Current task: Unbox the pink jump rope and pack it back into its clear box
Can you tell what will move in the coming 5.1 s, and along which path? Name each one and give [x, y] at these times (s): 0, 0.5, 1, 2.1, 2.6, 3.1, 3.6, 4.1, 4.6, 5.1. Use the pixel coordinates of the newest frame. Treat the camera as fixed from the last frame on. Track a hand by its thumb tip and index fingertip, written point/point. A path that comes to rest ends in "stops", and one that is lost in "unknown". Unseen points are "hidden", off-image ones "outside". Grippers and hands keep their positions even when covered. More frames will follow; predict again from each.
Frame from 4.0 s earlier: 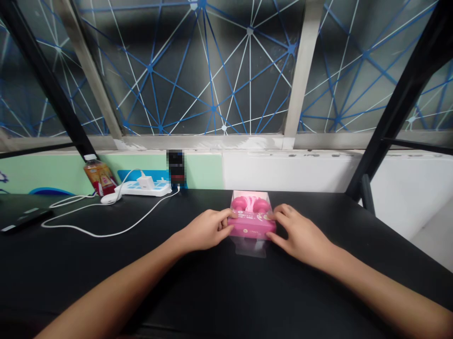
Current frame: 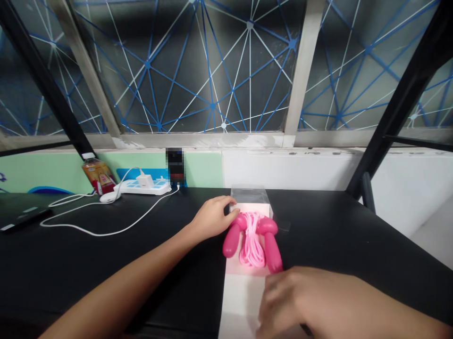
pink jump rope: [252, 241] [254, 248] [257, 255] [256, 255] [254, 255] [254, 253] [253, 250] [254, 248] [254, 242] [249, 244]
pink cardboard insert: [249, 275] [252, 283] [256, 291] [258, 292] [258, 292] [258, 292] [258, 292] [258, 292] [257, 284] [254, 288]
left hand: [237, 210]/[237, 206] [244, 225]/[241, 200] [245, 226]/[237, 199] [237, 223]/[239, 208] [235, 240]/[233, 234] [234, 239]/[241, 226] [234, 240]/[237, 228] [238, 239]/[241, 224] [230, 214]/[238, 202] [226, 214]/[235, 210]

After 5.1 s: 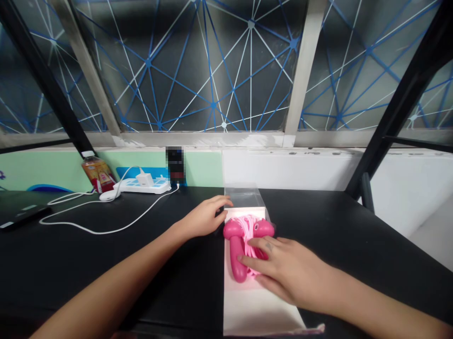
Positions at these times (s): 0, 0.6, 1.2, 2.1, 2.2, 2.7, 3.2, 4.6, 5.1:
pink jump rope: [248, 243] [255, 227] [252, 212] [249, 207] stops
pink cardboard insert: [253, 286] [251, 262] [253, 239] [251, 222] [251, 221] [250, 217] stops
clear plastic box: [243, 200] [253, 205] [253, 209] [251, 212] stops
left hand: [225, 213]/[234, 208] [234, 222]/[246, 213] [234, 222]/[245, 217] [236, 240]/[243, 216] [237, 241]/[243, 216] [233, 228]/[241, 215] [229, 228]/[239, 214] [231, 230]/[237, 211] [233, 233]/[239, 215]
right hand: [261, 277]/[241, 263] [257, 304]/[244, 275] [259, 286]/[250, 260] [271, 232]/[265, 212] [270, 233]/[265, 214] [274, 231]/[266, 217] [279, 232]/[267, 216] [273, 233]/[266, 214] [274, 234]/[269, 219]

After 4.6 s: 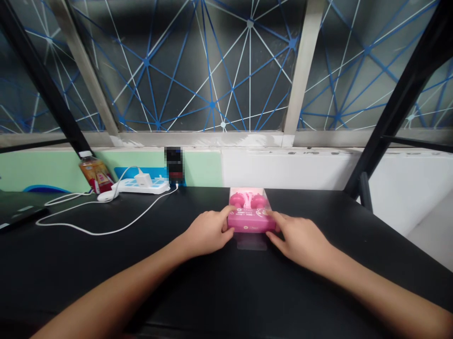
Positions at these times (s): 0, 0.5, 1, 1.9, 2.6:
left hand: [231, 230]/[238, 211] [234, 233]/[240, 215] [234, 230]/[238, 218] [237, 230]/[237, 221] [237, 228]/[242, 220]
right hand: [273, 233]/[266, 214] [274, 233]/[269, 219] [270, 235]/[267, 236] [272, 230]/[264, 226] [272, 231]/[261, 221]

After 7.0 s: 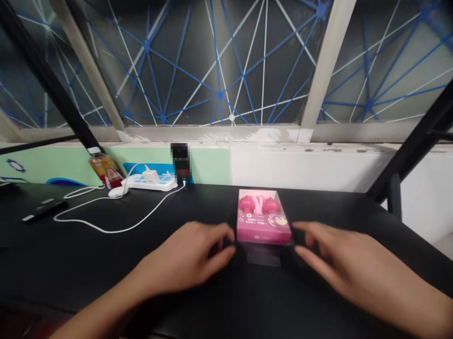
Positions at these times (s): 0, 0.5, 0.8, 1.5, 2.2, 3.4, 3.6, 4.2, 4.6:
pink jump rope: [258, 206] [247, 200] [247, 205] [251, 210] [251, 210] [248, 219] [248, 227] [254, 290] hidden
pink cardboard insert: [261, 221] [250, 215] [249, 222] [253, 226] [253, 226] [248, 241] [249, 250] outside hidden
clear plastic box: [261, 218] [251, 213] [249, 218] [253, 222] [253, 222] [249, 221] [249, 227] [252, 210] [252, 210]
left hand: [236, 267]/[233, 258] [226, 233]/[235, 212] [226, 240]/[235, 215] [231, 240]/[237, 218] [231, 237]/[237, 216] [232, 231]/[238, 215] [232, 235]/[237, 220] [237, 218]/[237, 205] [244, 222]/[235, 196]
right hand: [302, 261]/[296, 238] [277, 235]/[268, 216] [274, 235]/[268, 219] [278, 236]/[271, 220] [276, 233]/[271, 221] [267, 265]/[259, 253] [267, 271]/[258, 260] outside unknown

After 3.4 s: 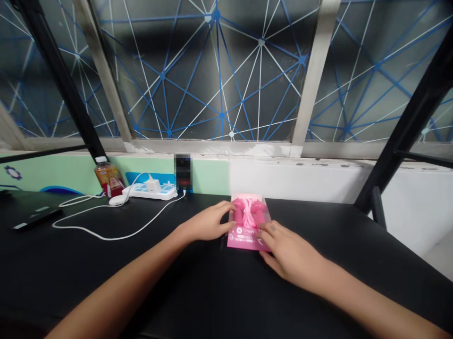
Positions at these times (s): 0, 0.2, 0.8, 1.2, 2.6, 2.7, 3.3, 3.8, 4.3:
pink jump rope: [248, 214] [248, 220] [254, 250] hidden [260, 269] [260, 271] [259, 272] [258, 269] [256, 265]
pink cardboard insert: [249, 229] [250, 236] [250, 287] hidden [264, 306] [263, 310] stops
left hand: [235, 225]/[240, 213] [235, 229]/[239, 218] [239, 216]/[238, 207] [245, 219]/[236, 200] [243, 256]/[238, 246] [241, 257]/[238, 247] [242, 256]/[237, 244] [243, 253]/[238, 241] [245, 254]/[242, 239]
right hand: [264, 251]/[257, 243] [264, 256]/[256, 249] outside unknown

